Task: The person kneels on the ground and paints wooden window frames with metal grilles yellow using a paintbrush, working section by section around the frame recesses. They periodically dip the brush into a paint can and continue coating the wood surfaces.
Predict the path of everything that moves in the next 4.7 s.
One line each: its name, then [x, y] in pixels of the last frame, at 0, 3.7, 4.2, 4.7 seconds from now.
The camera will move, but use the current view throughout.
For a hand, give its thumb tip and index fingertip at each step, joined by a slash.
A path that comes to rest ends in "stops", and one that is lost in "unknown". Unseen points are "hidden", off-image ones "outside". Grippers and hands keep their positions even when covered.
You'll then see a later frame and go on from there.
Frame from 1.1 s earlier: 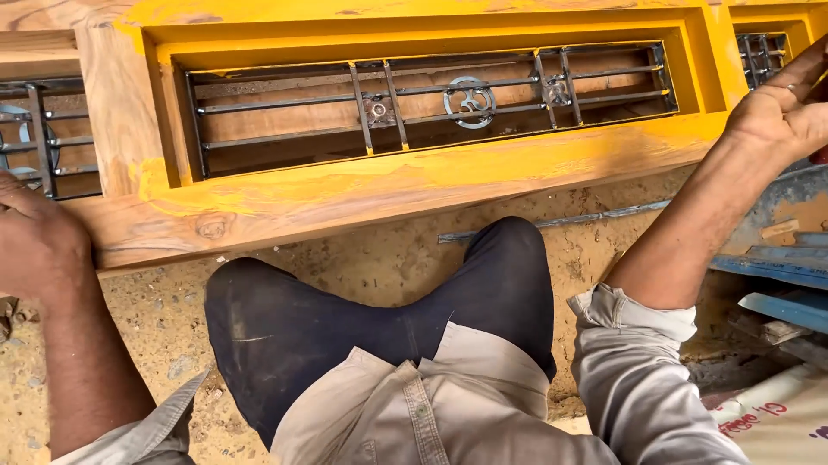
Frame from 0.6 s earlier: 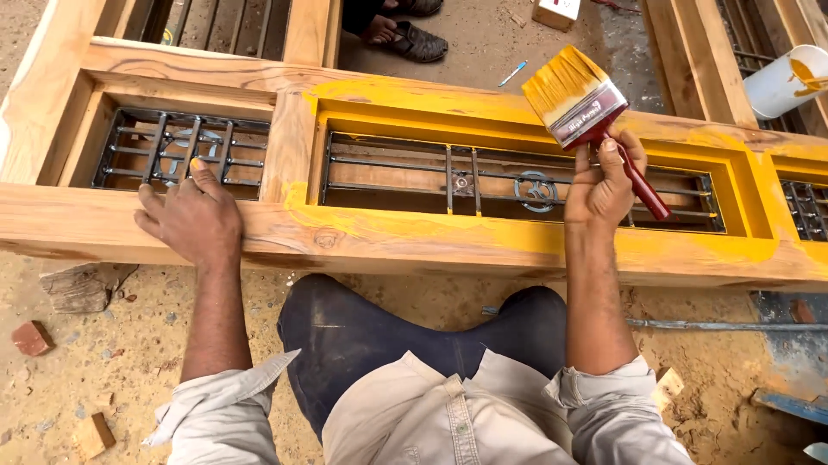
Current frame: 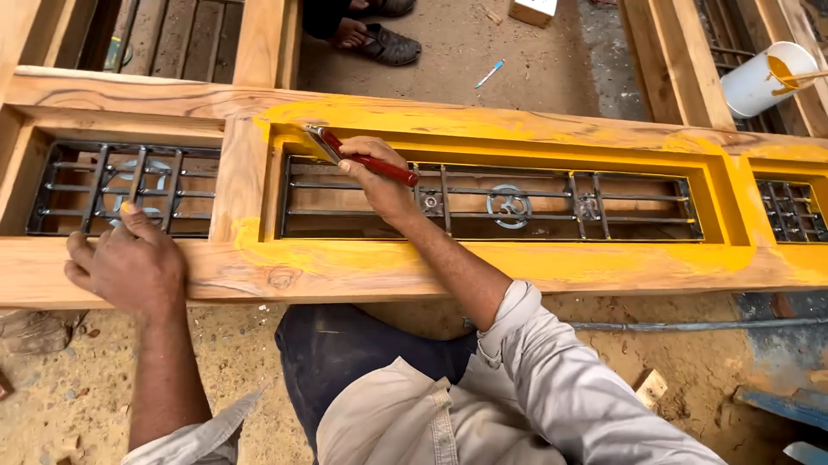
red-handled paintbrush: [343, 150] [747, 221] [723, 203] [728, 144]
right hand: [346, 167]/[347, 153] [738, 241]/[727, 225] [714, 225]/[701, 212] [736, 156]/[736, 156]

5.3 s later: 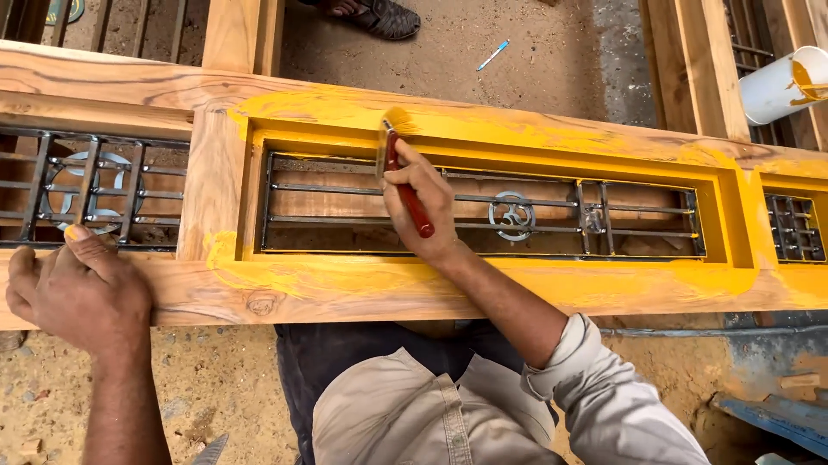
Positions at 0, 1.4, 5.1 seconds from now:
red-handled paintbrush: [395, 161] [309, 197] hidden
left hand: [87, 259]/[107, 267] [89, 226]/[98, 249] [522, 287]/[495, 249]
right hand: [388, 185]/[391, 178] [322, 175]/[321, 176] unknown

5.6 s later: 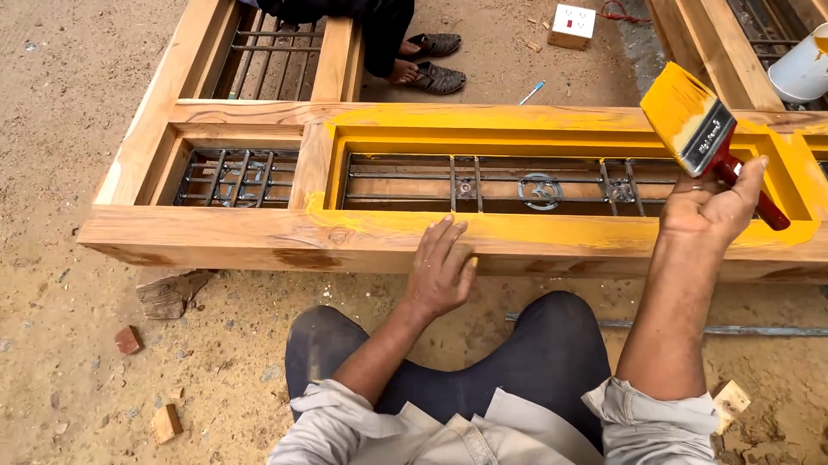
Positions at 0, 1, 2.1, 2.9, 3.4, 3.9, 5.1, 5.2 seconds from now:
red-handled paintbrush: [709, 145] [495, 109] [393, 104] [370, 119] [368, 110] [365, 132] [402, 133] [405, 139]
left hand: [467, 258]/[465, 243] [276, 197]/[254, 197] [310, 225]/[239, 208] [303, 230]/[234, 206] stops
right hand: [755, 156]/[734, 149] [520, 92]/[522, 94] [403, 99]/[409, 106] [368, 115]/[374, 114] [369, 109]/[373, 107] [367, 127]/[370, 129] [413, 126]/[417, 136] [420, 131]/[423, 144]

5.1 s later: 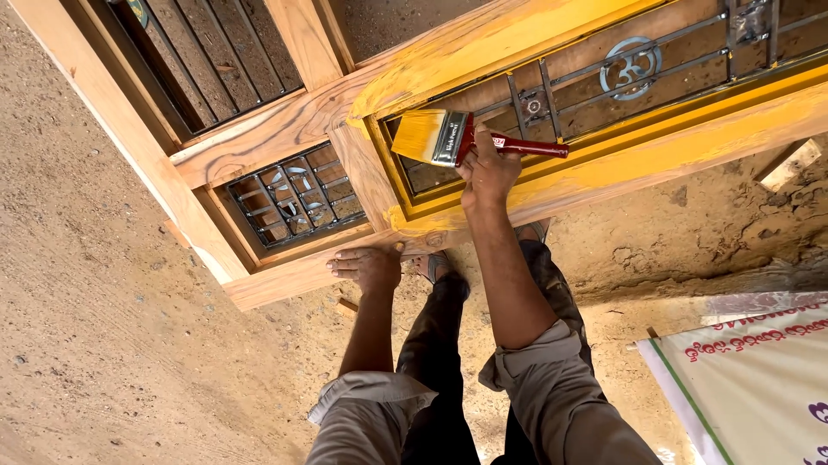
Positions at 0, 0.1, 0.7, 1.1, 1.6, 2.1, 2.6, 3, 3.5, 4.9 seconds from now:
red-handled paintbrush: [464, 139] [468, 139] [445, 166] [457, 129] [429, 136] [423, 159] [435, 160] [429, 153] [438, 127] [440, 131]
right hand: [476, 130]/[480, 131] [483, 128]/[487, 131] [449, 146]/[456, 151] [469, 122]/[474, 122] [438, 133]/[443, 131] [421, 152]/[432, 154] [431, 160]/[438, 154] [426, 154]/[432, 149] [460, 114]/[464, 119] [460, 124]/[467, 129]

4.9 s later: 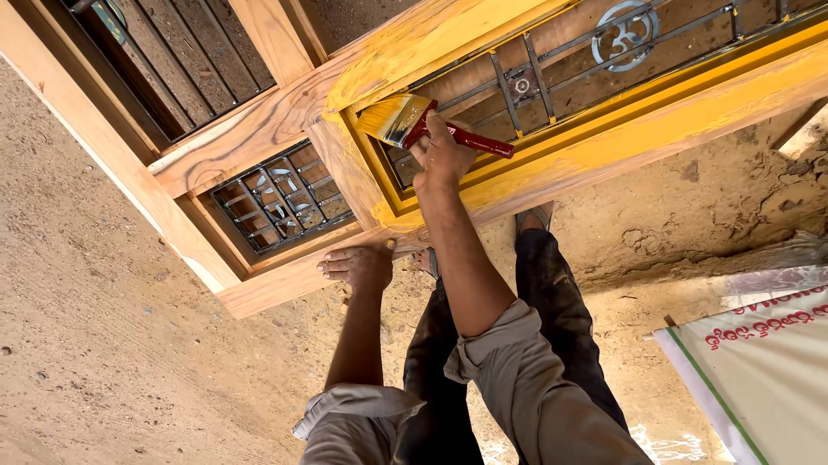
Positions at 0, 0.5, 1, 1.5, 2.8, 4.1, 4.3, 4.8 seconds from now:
red-handled paintbrush: [422, 124] [452, 144] [465, 162] [421, 164] [481, 127] outside [651, 73] [758, 373]
left hand: [393, 245]/[328, 260] [393, 243]/[327, 259] [400, 243]/[334, 257] [404, 244]/[340, 256] [400, 244]/[334, 257] [391, 244]/[327, 255] [395, 271]/[357, 265] [389, 358]/[362, 337]
right hand: [442, 114]/[450, 119] [471, 138]/[476, 139] [465, 142]/[470, 144] [417, 160]/[424, 159] [477, 110]/[484, 113] outside [653, 91]/[665, 73] [760, 376]/[739, 355]

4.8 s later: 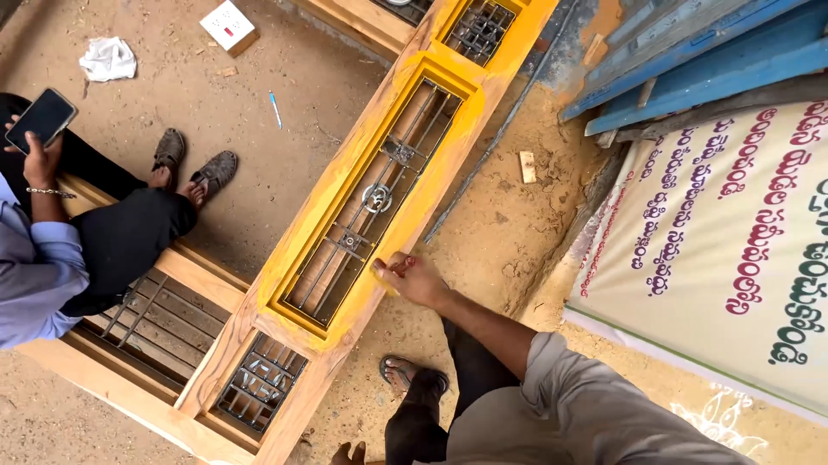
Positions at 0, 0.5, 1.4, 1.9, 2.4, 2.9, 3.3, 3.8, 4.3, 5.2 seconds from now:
red-handled paintbrush: [392, 273] [623, 242] [674, 165] [663, 55] outside outside outside outside outside outside
left hand: [364, 431]/[344, 432] [360, 416]/[341, 416] [427, 276]/[408, 278] [445, 191]/[430, 198] [361, 182]/[393, 110] [547, 273]/[538, 292] [527, 252]/[518, 270] [434, 176]/[420, 189] [437, 135]/[422, 143] [518, 25]/[498, 48]
right hand: [381, 272]/[390, 272] [627, 231]/[628, 233] [693, 152]/[686, 156] [687, 27]/[674, 49] outside outside outside outside outside outside

